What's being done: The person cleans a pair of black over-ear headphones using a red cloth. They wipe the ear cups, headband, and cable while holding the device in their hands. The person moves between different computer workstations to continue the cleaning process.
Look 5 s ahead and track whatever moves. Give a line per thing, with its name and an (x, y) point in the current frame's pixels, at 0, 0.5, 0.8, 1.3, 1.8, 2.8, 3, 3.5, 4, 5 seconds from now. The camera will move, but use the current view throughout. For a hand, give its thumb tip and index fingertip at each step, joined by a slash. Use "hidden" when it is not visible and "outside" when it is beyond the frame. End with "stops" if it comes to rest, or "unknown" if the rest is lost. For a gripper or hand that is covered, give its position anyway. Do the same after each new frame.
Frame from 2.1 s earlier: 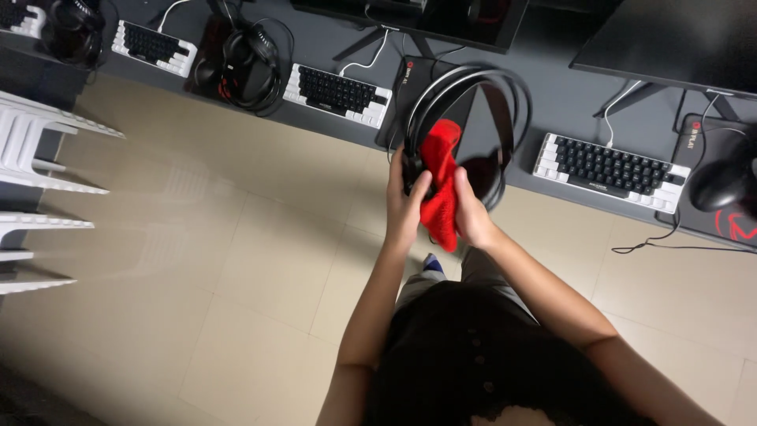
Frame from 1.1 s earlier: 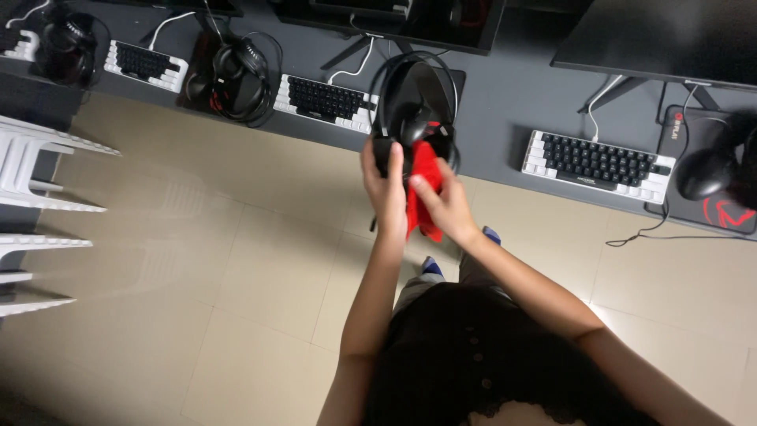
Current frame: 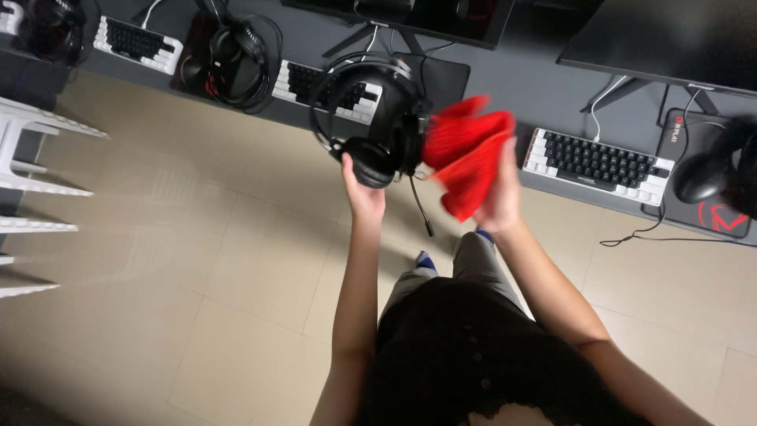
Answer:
red cloth: (468, 154) (421, 155) (437, 192) (424, 188) (445, 139) (429, 146) (428, 151) (439, 179) (441, 197) (448, 161)
black over-ear headphones: (373, 124) (457, 138) (455, 139) (447, 121) (426, 137) (434, 175) (440, 174) (437, 170) (438, 143) (449, 165)
left hand: (343, 159)/(362, 143) (421, 183)/(405, 148) (423, 169)/(403, 139) (405, 149)/(386, 130) (421, 168)/(402, 147) (445, 201)/(426, 165) (441, 199)/(428, 172) (429, 186)/(424, 166) (435, 173)/(415, 141) (428, 216)/(420, 195)
right hand: (515, 141)/(470, 125) (425, 146)/(415, 155) (423, 162)/(415, 147) (434, 171)/(424, 166) (432, 177)/(425, 156) (431, 176)/(424, 159) (429, 169)/(426, 159) (437, 160)/(429, 165) (452, 173)/(430, 168) (462, 128)/(443, 125)

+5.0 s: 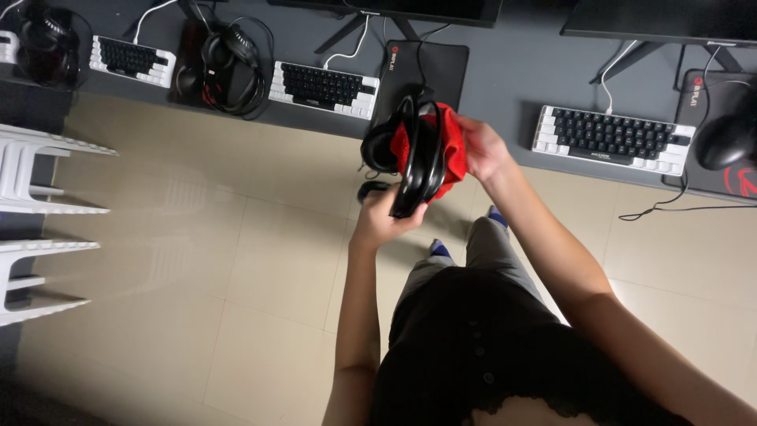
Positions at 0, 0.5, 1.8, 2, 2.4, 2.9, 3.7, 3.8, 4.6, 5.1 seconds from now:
red cloth: (442, 148) (450, 146) (542, 177) (529, 175) (524, 160) (469, 189) (369, 180) (416, 156) (482, 157) (443, 133)
black over-ear headphones: (405, 154) (383, 111) (581, 49) (575, 57) (667, 96) stops
black over-ear headphones: (235, 66) (235, 66) (235, 66) (235, 66) (235, 66) (235, 66) (235, 66) (235, 66) (398, 129) (415, 142)
left hand: (424, 206)/(413, 186) (370, 147)/(363, 137) (465, 68)/(462, 72) (477, 80)/(445, 71) (464, 119)/(463, 106) (453, 180)/(455, 170) (287, 156)/(297, 144) (320, 145)/(325, 134) (408, 110)/(403, 114) (383, 116)/(403, 106)
right hand: (454, 113)/(434, 112) (464, 136)/(448, 132) (556, 148)/(545, 149) (543, 143)/(531, 141) (558, 151)/(541, 149) (492, 162)/(466, 166) (440, 153)/(410, 146) (448, 144)/(416, 131) (488, 125)/(471, 123) (427, 114)/(439, 86)

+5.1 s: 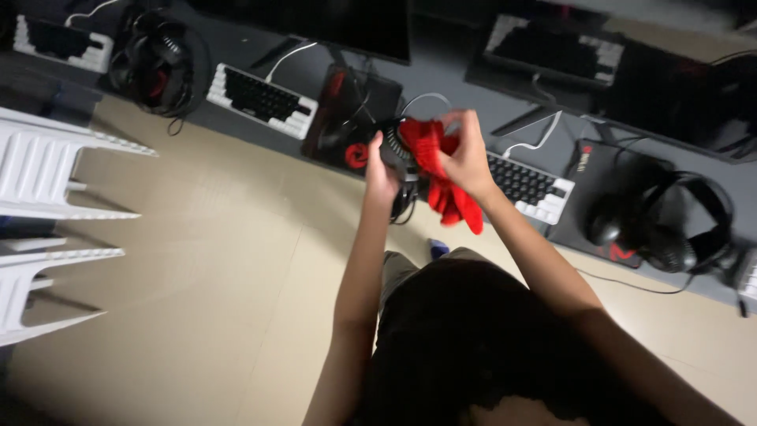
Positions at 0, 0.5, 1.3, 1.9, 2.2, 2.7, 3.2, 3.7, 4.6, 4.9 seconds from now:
red cloth: (440, 168) (421, 135) (412, 134) (424, 170) (424, 140) (437, 159) (433, 151) (431, 148) (418, 177) (418, 163)
black over-ear headphones: (402, 163) (391, 160) (406, 151) (383, 127) (414, 147) (404, 135) (395, 127) (402, 130) (381, 112) (375, 111)
left hand: (378, 135)/(398, 128) (387, 123)/(414, 124) (366, 107)/(406, 93) (338, 110)/(365, 92) (392, 117)/(432, 102) (351, 94)/(370, 95) (404, 122)/(446, 105) (341, 96)/(367, 107) (381, 93)/(381, 66) (413, 99)/(385, 70)
right hand: (428, 146)/(443, 120) (418, 110)/(411, 95) (405, 141)/(399, 98) (414, 202)/(414, 176) (419, 167)/(415, 131) (421, 191)/(439, 158) (423, 161)/(426, 131) (442, 151)/(440, 106) (431, 155)/(442, 142) (422, 166)/(433, 151)

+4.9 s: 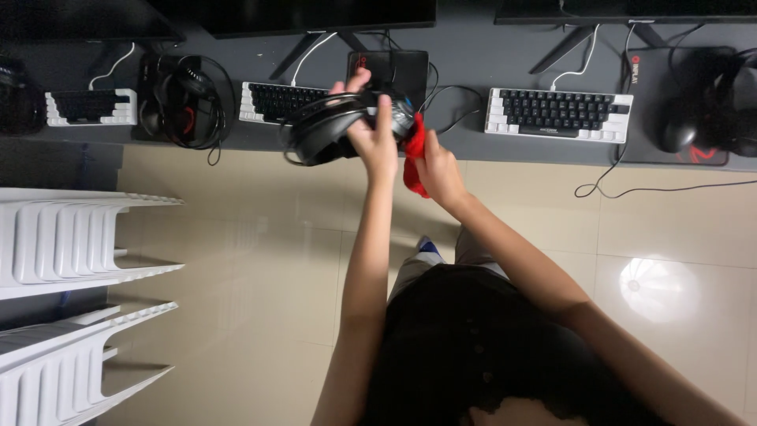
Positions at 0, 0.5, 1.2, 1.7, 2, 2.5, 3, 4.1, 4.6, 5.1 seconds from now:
red cloth: (414, 154) (454, 143) (437, 177) (446, 171) (438, 168) (427, 160) (444, 181) (434, 135) (425, 173) (429, 123)
black over-ear headphones: (349, 124) (356, 122) (421, 128) (443, 133) (429, 117) (408, 114) (407, 141) (431, 110) (412, 100) (418, 118)
left hand: (386, 97)/(349, 78) (321, 101)/(327, 81) (404, 128)/(398, 121) (429, 155)/(406, 126) (400, 132)/(384, 108) (376, 129)/(383, 118) (377, 161)/(400, 148) (400, 138)/(388, 121) (371, 124)/(367, 111) (407, 144)/(389, 126)
right hand: (419, 155)/(426, 138) (487, 124)/(460, 112) (418, 143)/(397, 157) (413, 155)/(406, 130) (411, 132)/(388, 136) (409, 158)/(412, 142) (461, 122)/(436, 123) (404, 116)/(393, 109) (408, 167)/(411, 166) (421, 158)/(411, 135)

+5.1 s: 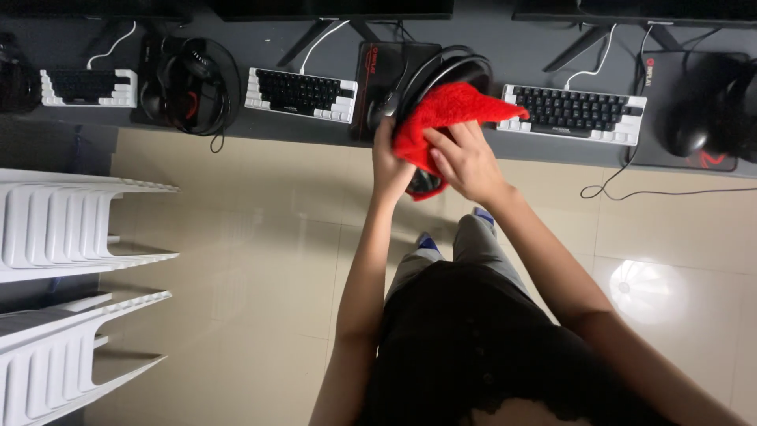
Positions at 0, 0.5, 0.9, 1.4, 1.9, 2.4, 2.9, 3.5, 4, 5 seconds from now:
red cloth: (447, 118) (452, 150) (441, 133) (444, 129) (445, 134) (497, 142) (481, 152) (476, 142) (493, 127) (338, 210)
black over-ear headphones: (435, 112) (436, 154) (429, 160) (435, 155) (429, 137) (448, 94) (460, 75) (453, 80) (456, 73) (688, 98)
left hand: (422, 138)/(404, 119) (435, 170)/(417, 133) (433, 170)/(416, 151) (437, 168)/(424, 146) (422, 142)/(406, 116) (414, 109)/(401, 74) (452, 88)/(420, 89) (444, 100)/(431, 104) (445, 98)/(416, 91) (331, 214)/(326, 204)
right hand: (436, 153)/(428, 130) (442, 145)/(436, 128) (442, 135)/(437, 122) (438, 141)/(435, 122) (446, 146)/(443, 134) (522, 117)/(486, 122) (492, 119)/(476, 123) (475, 118)/(479, 117) (508, 109)/(505, 105) (365, 185)/(349, 177)

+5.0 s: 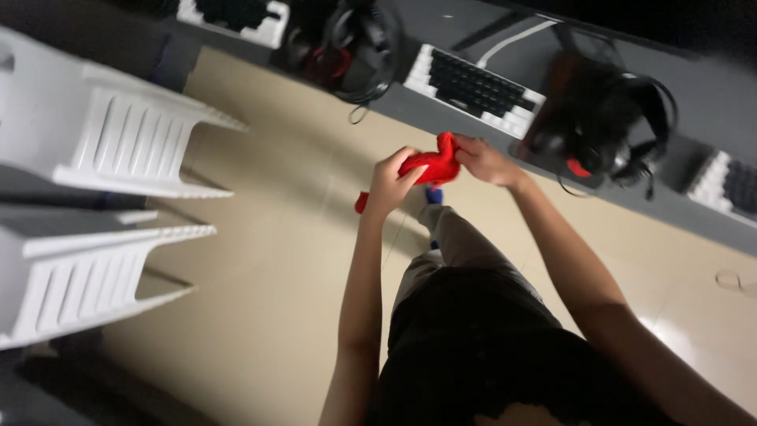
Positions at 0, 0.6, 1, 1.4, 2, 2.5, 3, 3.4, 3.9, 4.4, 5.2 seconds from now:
red cloth: (426, 167) (491, 171) (564, 143) (580, 127) (526, 87) (510, 135) (562, 96) (549, 146) (564, 122) (550, 129) (501, 150)
black over-ear headphones: (357, 50) (357, 50) (470, 104) (498, 121) (486, 131) (463, 88) (488, 87) (510, 110) (515, 83) (518, 99) (533, 79)
left hand: (423, 166)/(422, 155) (475, 93)/(479, 88) (493, 96)/(483, 96) (499, 80)/(512, 89) (495, 70)/(525, 74) (449, 47)/(484, 34) (497, 45)/(519, 39) (481, 56)/(480, 62) (578, 59)/(591, 31) (506, 29)/(525, 42) (563, 69)/(549, 54)
right hand: (456, 154)/(443, 142) (498, 170)/(473, 137) (570, 130)/(543, 115) (568, 155)/(563, 122) (525, 84)/(527, 71) (486, 161)/(496, 131) (524, 106)/(543, 58) (548, 141)/(548, 118) (558, 117)/(553, 100) (565, 117)/(552, 105) (528, 117)/(516, 110)

